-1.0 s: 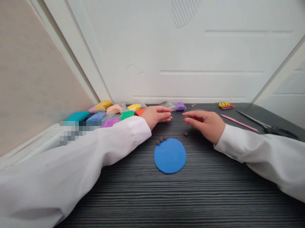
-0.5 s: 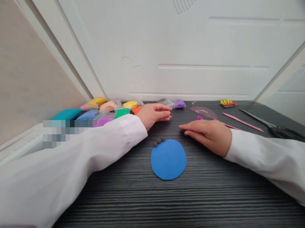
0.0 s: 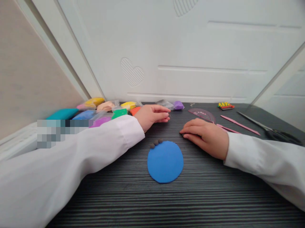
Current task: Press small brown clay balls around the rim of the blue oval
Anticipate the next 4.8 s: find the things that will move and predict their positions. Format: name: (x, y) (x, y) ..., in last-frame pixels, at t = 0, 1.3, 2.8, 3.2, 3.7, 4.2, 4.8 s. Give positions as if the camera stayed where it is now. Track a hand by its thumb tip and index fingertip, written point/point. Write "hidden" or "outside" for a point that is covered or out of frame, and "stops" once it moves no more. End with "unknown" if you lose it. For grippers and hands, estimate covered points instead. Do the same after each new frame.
small brown clay ball: hidden (202, 153) (206, 158) (214, 154) (207, 156) (215, 156) hidden
right hand: (186, 135)/(180, 135) (207, 151)/(199, 154) (214, 165)/(201, 158) (214, 160)/(220, 161) (213, 160)/(212, 158) (213, 159)/(219, 160) (216, 156)/(217, 159)

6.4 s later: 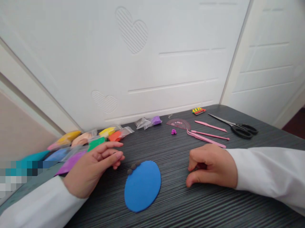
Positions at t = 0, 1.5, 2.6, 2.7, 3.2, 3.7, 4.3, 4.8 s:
right hand: (188, 186)/(193, 174) (188, 162)/(172, 140) (163, 223)/(140, 193) (167, 208)/(148, 170) (166, 182)/(152, 156) (168, 185)/(153, 160) (171, 189)/(157, 157) (171, 193)/(157, 155)

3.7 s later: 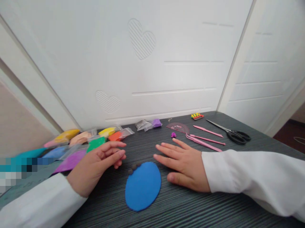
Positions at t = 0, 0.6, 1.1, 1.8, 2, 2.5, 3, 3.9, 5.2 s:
right hand: (168, 185)/(154, 161) (171, 190)/(157, 158) (171, 193)/(158, 157) outside/(151, 185) (168, 206)/(152, 167) (170, 207)/(153, 170) (173, 206)/(156, 168) (167, 217)/(150, 172) (172, 209)/(156, 168)

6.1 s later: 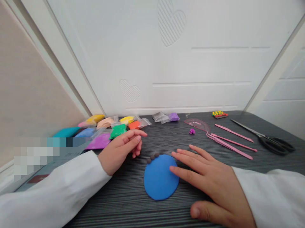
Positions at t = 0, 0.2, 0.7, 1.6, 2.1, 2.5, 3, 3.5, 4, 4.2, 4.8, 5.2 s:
small brown clay ball: hidden hidden hidden hidden hidden hidden (221, 179) (223, 193) (172, 152) (164, 147) (154, 149) (149, 150)
left hand: (142, 137)/(146, 137) (142, 137)/(146, 137) (142, 138)/(147, 135) (143, 137)/(147, 136) (143, 137)/(147, 137) (143, 138)/(147, 136) (144, 138)/(147, 136) (145, 138)/(147, 136) (141, 143)/(149, 139) (138, 149)/(148, 152) (147, 152)/(151, 150) (149, 153)/(154, 151)
right hand: (190, 221)/(170, 171) (190, 216)/(173, 170) (189, 211)/(172, 169) (181, 211)/(164, 161) (181, 214)/(163, 174) (190, 215)/(174, 165) (226, 157)/(211, 129) (231, 199)/(220, 188) (177, 155)/(172, 150) (171, 150)/(165, 146) (162, 152)/(158, 148) (158, 153)/(152, 150)

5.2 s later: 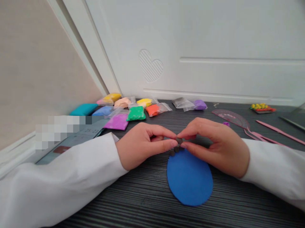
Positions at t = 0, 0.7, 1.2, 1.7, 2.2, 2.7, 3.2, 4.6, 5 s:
small brown clay ball: (179, 141) (168, 158) stops
left hand: (176, 143)/(179, 142) (166, 161)/(164, 155) (168, 163)/(166, 156) (168, 162)/(168, 155) (168, 162)/(168, 155) (168, 159)/(168, 155) (164, 155)/(168, 150) (192, 111)/(190, 109) (193, 114)/(188, 116)
right hand: (187, 145)/(179, 140) (197, 141)/(185, 132) (194, 142)/(183, 139) (195, 142)/(183, 139) (193, 141)/(184, 140) (189, 147)/(184, 147) (189, 147)/(184, 147) (200, 121)/(193, 114) (198, 120)/(196, 106)

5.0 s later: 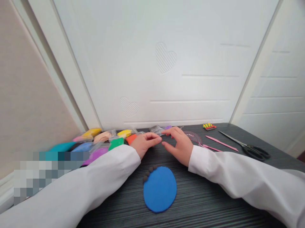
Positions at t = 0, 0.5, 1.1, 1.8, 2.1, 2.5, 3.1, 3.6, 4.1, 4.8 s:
small brown clay ball: hidden (161, 139) (162, 139) (163, 140) (168, 147) (167, 150) (168, 147) (169, 153) stops
clear bag of brown clay: (156, 129) (156, 129) (156, 129) (156, 129) (156, 129) (158, 130) (156, 129) (154, 129) (166, 130) (161, 131)
left hand: (161, 139)/(160, 141) (160, 138)/(163, 140) (161, 139)/(163, 141) (161, 139)/(163, 141) (159, 138)/(160, 134) (158, 134)/(159, 134) (156, 133)/(155, 135) (155, 130)/(154, 131) (164, 139)/(164, 140) (166, 142)/(163, 146)
right hand: (165, 144)/(162, 134) (164, 144)/(163, 138) (165, 143)/(163, 136) (166, 142)/(165, 141) (168, 150)/(167, 146) (166, 153)/(166, 152) (168, 144)/(167, 146) (172, 140)/(167, 141) (168, 138)/(169, 137) (168, 141)/(165, 141)

